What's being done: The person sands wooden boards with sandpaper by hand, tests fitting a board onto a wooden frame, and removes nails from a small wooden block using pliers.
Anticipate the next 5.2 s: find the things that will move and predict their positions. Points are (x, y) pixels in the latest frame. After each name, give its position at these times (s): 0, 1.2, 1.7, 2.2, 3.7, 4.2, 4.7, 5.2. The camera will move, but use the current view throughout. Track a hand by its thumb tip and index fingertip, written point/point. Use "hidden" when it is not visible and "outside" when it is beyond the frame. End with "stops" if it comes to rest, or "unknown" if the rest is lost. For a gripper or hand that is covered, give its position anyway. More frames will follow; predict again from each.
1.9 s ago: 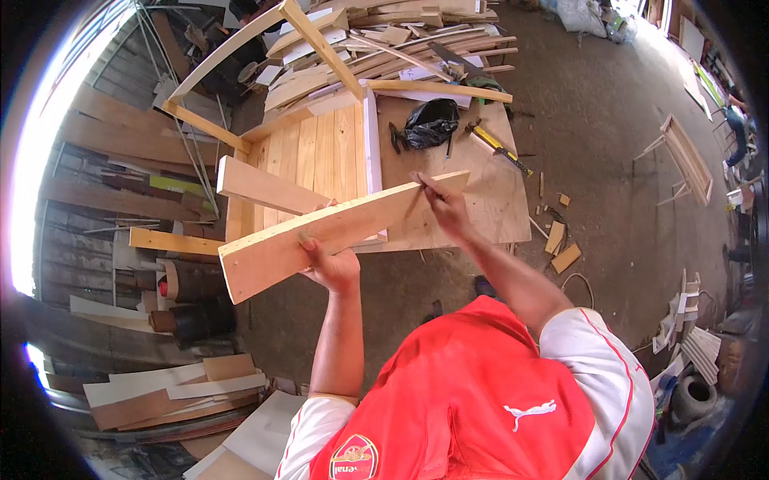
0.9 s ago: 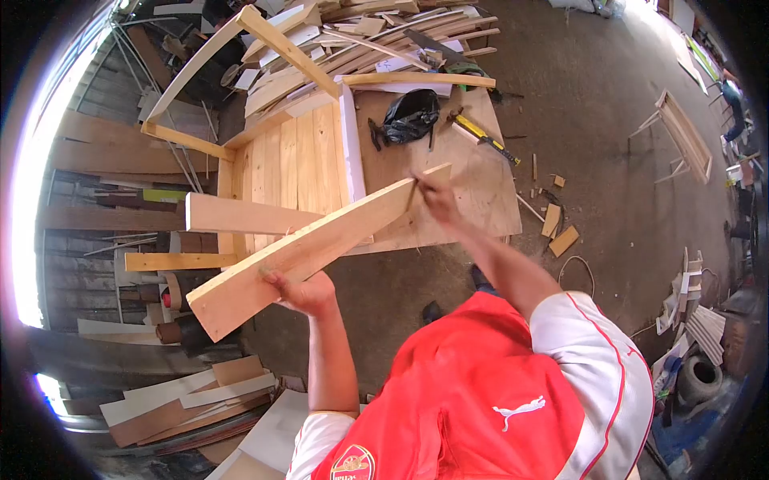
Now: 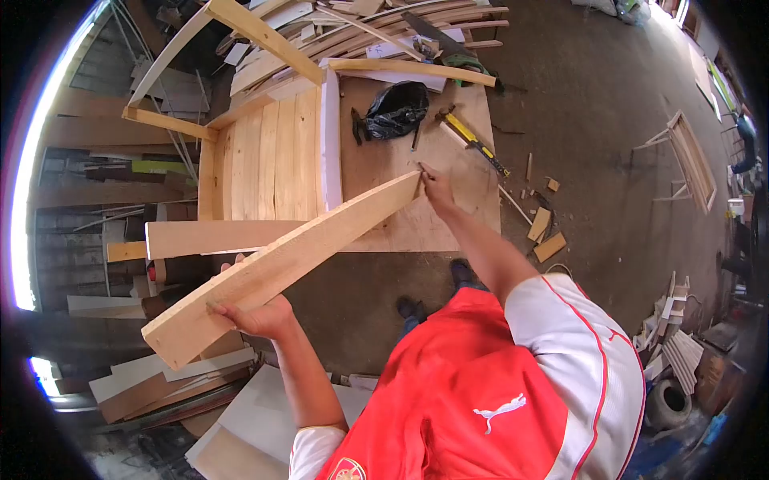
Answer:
long wooden board with nails: (294, 254) (291, 260) (304, 265) (298, 286) (288, 310) (302, 269) (281, 263) (279, 287)
folded dark sandpaper: (421, 168) (424, 172) (408, 193) (405, 204) (380, 240) (434, 196) (429, 206) (412, 202)
left hand: (213, 307)/(213, 274) (215, 332)/(215, 277) (219, 338)/(242, 292) (229, 350)/(254, 301) (239, 330)/(257, 318) (226, 297)/(243, 295) (208, 305)/(226, 259) (235, 332)/(206, 283)
right hand: (421, 175)/(418, 165) (423, 173)/(416, 167) (418, 194)/(410, 186) (405, 208)/(395, 200) (382, 246)/(377, 232) (431, 200)/(426, 191) (432, 211)/(426, 202) (416, 204)/(410, 192)

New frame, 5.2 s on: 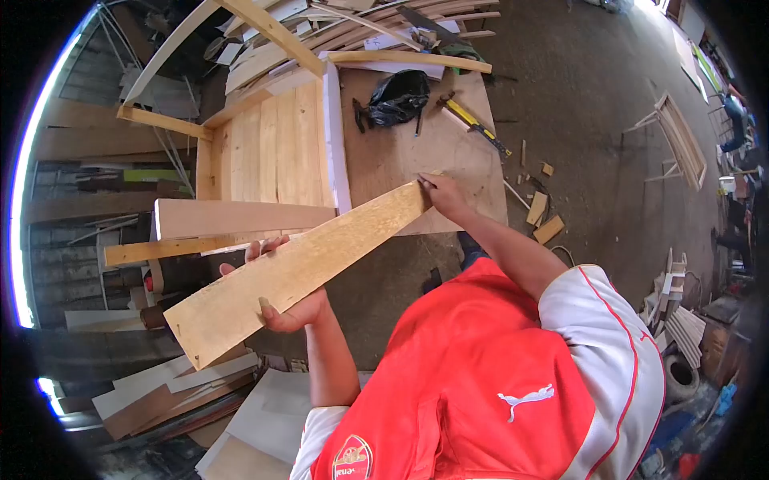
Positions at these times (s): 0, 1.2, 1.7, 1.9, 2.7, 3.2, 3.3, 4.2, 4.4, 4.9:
long wooden board with nails: (306, 260) (294, 292) (265, 307) (269, 308) (271, 315) (264, 329) (270, 316) (269, 347) (273, 326) (288, 316)
folded dark sandpaper: (423, 182) (355, 228) (262, 288) (278, 281) (241, 337) (230, 344) (245, 336) (297, 280) (294, 291) (238, 376)
left hand: (261, 311)/(223, 263) (272, 319)/(234, 269) (287, 304)/(263, 281) (295, 309)/(279, 287) (306, 317)/(282, 296) (313, 335)/(283, 304) (314, 322)/(289, 294) (245, 380)/(226, 306) (239, 347)/(235, 301) (243, 333)/(246, 310)
right hand: (427, 183)/(420, 172) (357, 234)/(345, 218) (277, 298)/(260, 272) (293, 291)/(272, 268) (259, 348)/(232, 327) (262, 349)/(221, 337) (272, 343)/(232, 331) (309, 292)/(296, 270) (305, 303)/(296, 280) (272, 386)/(241, 375)

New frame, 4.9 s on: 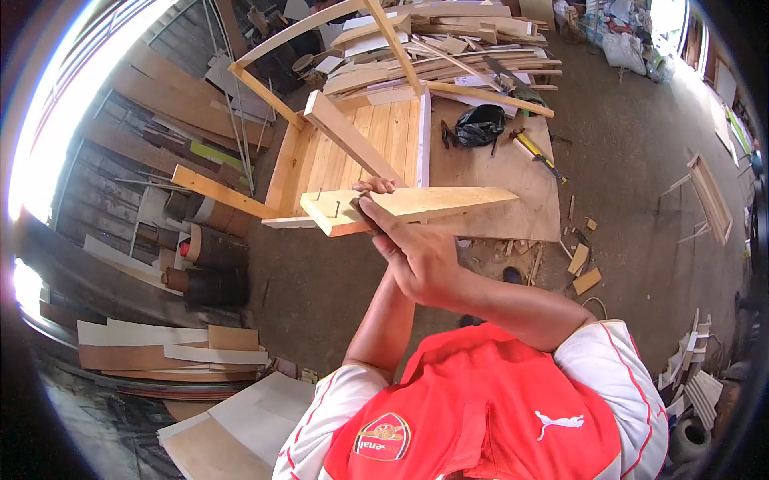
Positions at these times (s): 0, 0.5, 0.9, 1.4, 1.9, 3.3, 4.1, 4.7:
long wooden board with nails: (406, 203) (397, 212) (400, 206) (401, 198) (409, 186) (367, 164) (380, 163) (382, 162)
folded dark sandpaper: (361, 210) (424, 208) (442, 202) (437, 198) (488, 185) (397, 114) (397, 118) (405, 116)
left hand: (355, 209)/(367, 191) (344, 220)/(363, 194) (330, 216)/(350, 194) (317, 209)/(341, 195) (321, 201)/(342, 187) (383, 168)/(371, 159) (370, 179)/(359, 158) (376, 172)/(349, 165)
right hand: (385, 237)/(371, 201) (425, 226)/(418, 199) (447, 219)/(438, 197) (451, 212)/(445, 194) (488, 190)/(482, 181) (422, 139)/(408, 107) (407, 128)/(389, 110) (424, 133)/(407, 111)

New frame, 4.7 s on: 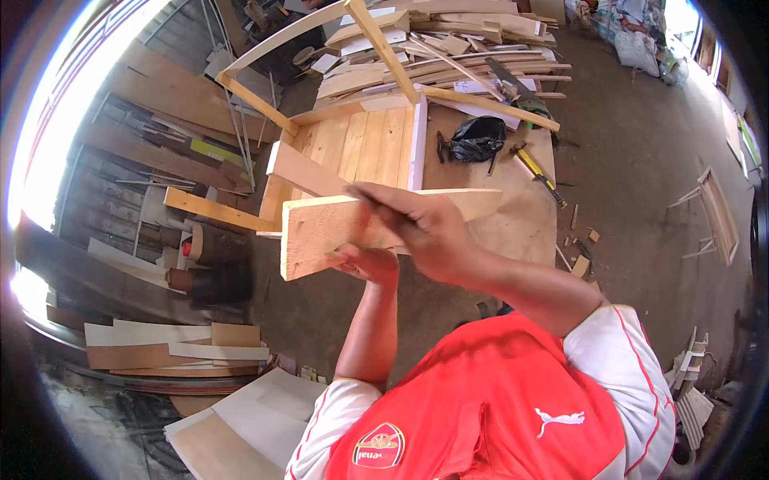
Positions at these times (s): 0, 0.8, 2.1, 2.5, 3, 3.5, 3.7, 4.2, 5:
long wooden board with nails: (348, 224) (391, 211) (395, 210) (399, 207) (401, 209) (399, 204) (400, 202) (400, 197) (371, 222)
folded dark sandpaper: (361, 194) (436, 186) (486, 193) (493, 191) (496, 190) (500, 188) (493, 190) (492, 188) (407, 193)
left hand: (338, 246)/(317, 222) (315, 241)/(286, 221) (293, 236)/(274, 217) (289, 229)/(274, 211) (286, 229)/(266, 219) (286, 220)/(267, 209) (288, 214)/(269, 206) (292, 209)/(272, 199) (310, 245)/(286, 235)
right hand: (382, 215)/(363, 186) (447, 196)/(436, 181) (488, 197)/(482, 189) (494, 195)/(489, 187) (499, 195)/(492, 188) (503, 192)/(495, 184) (499, 190)/(491, 183) (494, 189)/(488, 184) (413, 202)/(399, 189)

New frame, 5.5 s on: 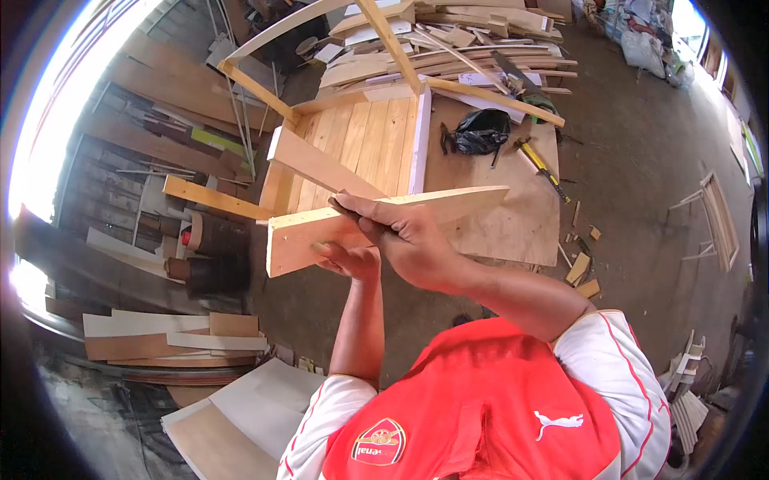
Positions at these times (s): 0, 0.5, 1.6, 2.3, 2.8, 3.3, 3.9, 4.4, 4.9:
long wooden board with nails: (342, 228) (359, 216) (340, 199) (338, 199) (368, 231) (360, 236) (380, 237) (376, 241) (368, 242)
folded dark sandpaper: (342, 206) (402, 185) (466, 198) (359, 178) (398, 212) (413, 212) (433, 202) (393, 214) (423, 197)
left hand: (323, 237)/(305, 228) (315, 248)/(318, 182) (287, 230)/(300, 176) (336, 203)/(320, 184) (340, 242)/(322, 218) (324, 252)/(298, 230) (345, 260)/(334, 236) (340, 262)/(329, 244) (329, 264)/(316, 249)
right hand: (368, 216)/(351, 195) (410, 197)/(400, 178) (464, 197)/(462, 191) (385, 219)/(369, 182) (401, 234)/(389, 204) (426, 207)/(402, 205) (442, 221)/(429, 202) (408, 229)/(394, 209) (435, 204)/(421, 192)

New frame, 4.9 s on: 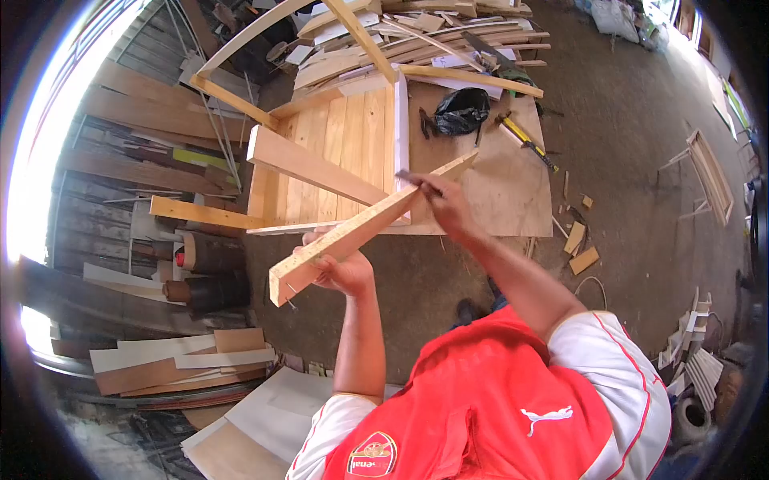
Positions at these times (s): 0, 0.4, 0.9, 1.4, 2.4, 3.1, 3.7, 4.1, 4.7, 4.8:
long wooden board with nails: (358, 229) (352, 227) (366, 199) (382, 185) (379, 183) (381, 182) (381, 179) (380, 181) (369, 190) (369, 189)
folded dark sandpaper: (410, 179) (422, 172) (445, 157) (444, 156) (465, 157) (469, 151) (461, 151) (464, 155) (447, 156) (447, 155)
left hand: (321, 257)/(307, 244) (309, 256)/(300, 240) (301, 235)/(295, 225) (285, 231)/(291, 211) (279, 229)/(285, 214) (279, 226)/(284, 210) (277, 222)/(288, 211) (276, 224)/(288, 215) (279, 238)/(289, 222) (283, 240)/(292, 220)
right hand: (422, 185)/(407, 175) (430, 178)/(418, 168) (448, 159)/(440, 151) (453, 159)/(441, 152) (466, 156)/(461, 150) (472, 156)/(466, 151) (467, 152)/(461, 146) (468, 155)/(463, 150) (457, 156)/(450, 151) (456, 161)/(449, 155)

